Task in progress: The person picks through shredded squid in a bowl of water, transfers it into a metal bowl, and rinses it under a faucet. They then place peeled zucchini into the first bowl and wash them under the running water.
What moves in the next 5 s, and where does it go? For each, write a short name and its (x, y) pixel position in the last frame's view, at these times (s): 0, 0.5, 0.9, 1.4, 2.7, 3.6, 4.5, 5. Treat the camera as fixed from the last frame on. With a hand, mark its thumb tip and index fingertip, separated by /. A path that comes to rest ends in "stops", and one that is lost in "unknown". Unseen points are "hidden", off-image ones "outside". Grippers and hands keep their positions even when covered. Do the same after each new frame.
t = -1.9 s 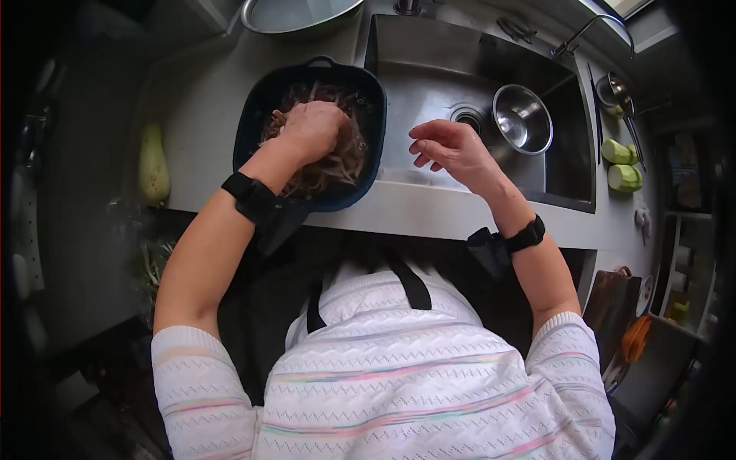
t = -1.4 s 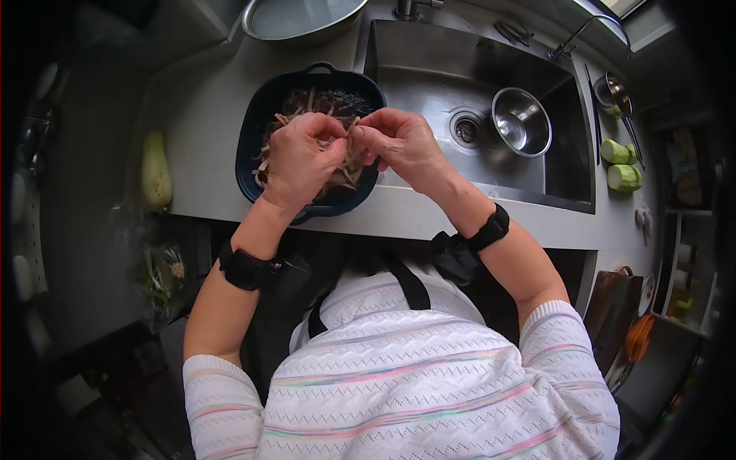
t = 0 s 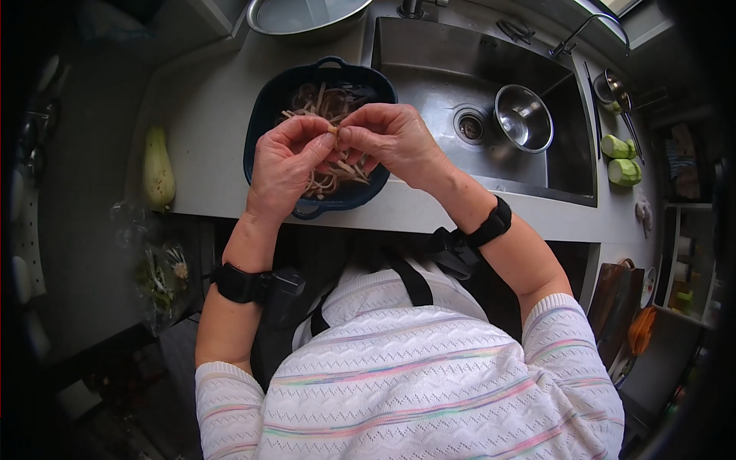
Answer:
thick squid strip: (337, 135) (340, 136) (340, 136) (336, 133) (325, 132) (287, 122) (308, 126) (309, 125)
left hand: (331, 135)/(335, 128) (335, 139)/(340, 132) (334, 138)/(339, 131) (327, 134)/(331, 126) (301, 130)/(308, 119) (253, 122)/(261, 110) (279, 120)/(288, 105) (260, 113)/(270, 100)
right hand: (343, 131)/(339, 135) (347, 135)/(342, 138) (347, 134)/(343, 137) (345, 128)/(340, 132) (350, 130)/(347, 135) (389, 121)/(385, 122) (338, 136)/(334, 146) (360, 145)/(355, 154)

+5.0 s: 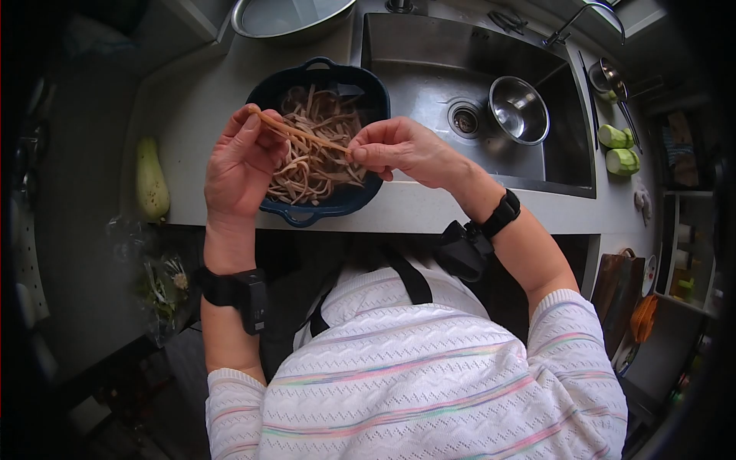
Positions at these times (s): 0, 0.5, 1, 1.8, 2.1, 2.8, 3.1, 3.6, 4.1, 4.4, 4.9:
short squid strip: hidden hidden hidden hidden hidden hidden hidden (306, 124) (308, 139) (328, 139) (340, 139)
left hand: (247, 123)/(257, 109) (278, 133)/(274, 99) (282, 148)/(288, 130) (272, 142)/(283, 108) (302, 147)/(312, 124) (277, 147)/(288, 125) (280, 150)/(288, 137) (290, 126)/(292, 113) (302, 143)/(305, 135) (313, 144)/(314, 139) (320, 144)/(322, 138)
right hand: (353, 152)/(348, 160) (423, 121)/(426, 119) (443, 119)/(430, 104) (427, 130)/(412, 116) (402, 116)/(392, 97) (352, 162)/(340, 156) (336, 127)/(326, 123) (309, 129)/(318, 130) (305, 137)/(315, 143) (337, 142)/(343, 151) (357, 137)/(355, 148)

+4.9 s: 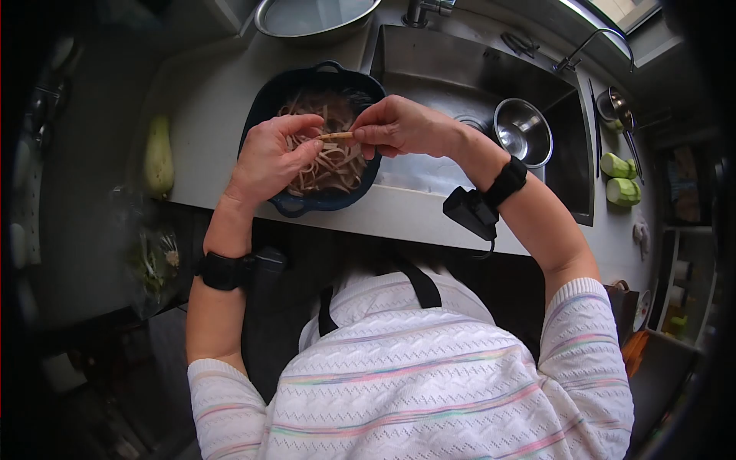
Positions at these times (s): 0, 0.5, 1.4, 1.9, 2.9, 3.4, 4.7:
bunch of shredded squid: (327, 152) (327, 152) (316, 146) (317, 151) (308, 141) stops
short squid strip: (336, 136) (338, 122) (347, 104) hidden hidden hidden hidden
left hand: (316, 138)/(319, 133) (329, 120)/(330, 122) (321, 139)/(326, 131) (327, 134)/(337, 129) (313, 116)/(314, 112) (310, 117)/(314, 114) (306, 110)/(307, 105)
right hand: (351, 135)/(349, 146) (345, 124)/(337, 135) (356, 107)/(356, 102) (361, 110)/(356, 106) (325, 118)/(324, 125) (321, 114)/(319, 124) (334, 108)/(318, 113)

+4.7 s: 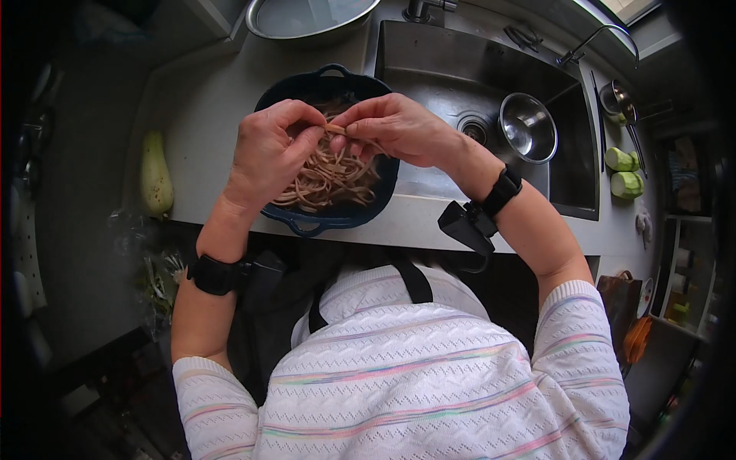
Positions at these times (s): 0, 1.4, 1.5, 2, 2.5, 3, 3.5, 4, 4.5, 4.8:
bunch of shredded squid: (329, 166) (329, 166) (329, 166) (329, 166) (329, 166) (329, 166) (328, 159) (316, 161) (313, 151) (309, 136)
left hand: (319, 128)/(319, 122) (320, 134)/(324, 129) (319, 135)/(323, 129) (316, 133)/(317, 127) (306, 130)/(309, 125) (300, 128)/(304, 124) (314, 181)/(322, 131) (296, 149)/(301, 120) (302, 159)/(313, 123) (294, 141)/(310, 121)
right hand: (349, 124)/(331, 128) (345, 126)/(331, 129) (346, 125)/(332, 129) (343, 127)/(337, 135) (356, 122)/(352, 127) (361, 121)/(357, 127) (378, 124)/(373, 119) (362, 166)/(346, 141) (347, 139)/(333, 134) (342, 117)/(336, 100)

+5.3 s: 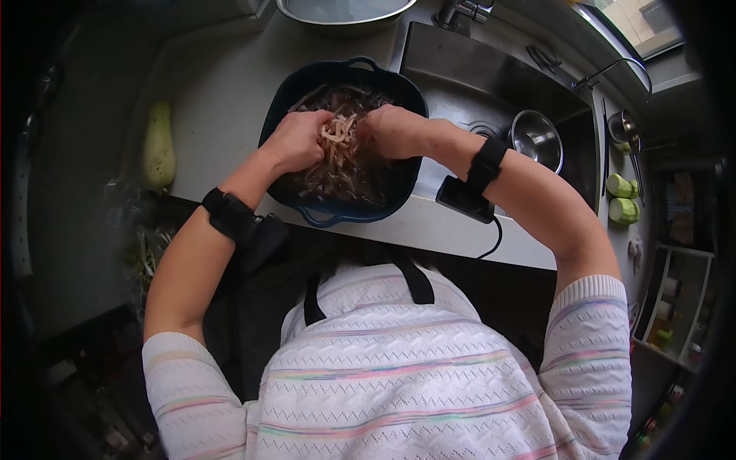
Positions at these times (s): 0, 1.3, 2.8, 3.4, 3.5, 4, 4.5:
thin squid strip: hidden hidden (339, 138) (356, 135) (355, 133) (350, 133) (355, 136)
left hand: (322, 154)/(327, 115) (312, 119)/(324, 111) (338, 146)/(335, 131) (352, 135)/(354, 134) (346, 131)/(350, 132) (346, 134)/(349, 134) (350, 139)/(352, 137)
right hand: (376, 151)/(360, 133) (382, 118)/(366, 102) (347, 143)/(350, 147) (357, 117)/(359, 132) (361, 115)/(363, 129) (351, 125)/(355, 135) (354, 121)/(356, 136)

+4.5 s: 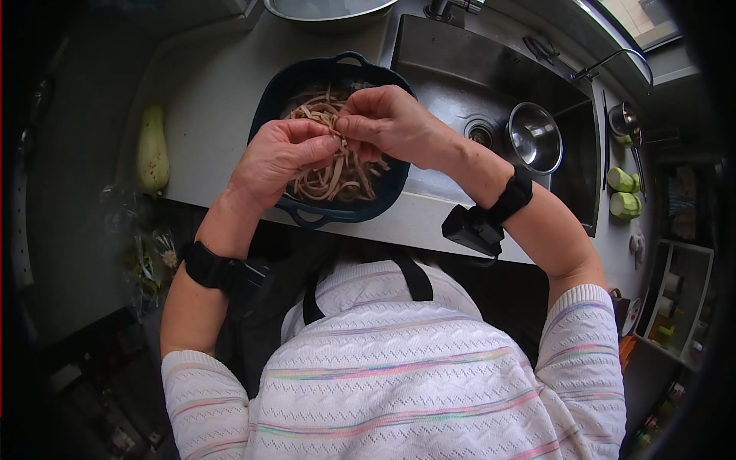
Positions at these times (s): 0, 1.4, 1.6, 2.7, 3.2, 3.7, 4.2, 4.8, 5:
left hand: (334, 140)/(337, 137) (325, 134)/(335, 136) (328, 141)/(337, 143) (307, 125)/(315, 140) (318, 122)/(325, 141) (340, 132)/(347, 137) (335, 137)/(339, 132) (324, 130)/(327, 123) (309, 127)/(314, 118)
right hand: (337, 121)/(340, 136) (347, 124)/(346, 116) (343, 134)/(344, 128) (367, 117)/(371, 124) (473, 109)/(460, 108) (351, 135)/(351, 147) (347, 134)/(345, 145) (358, 134)/(349, 142) (362, 132)/(351, 142)

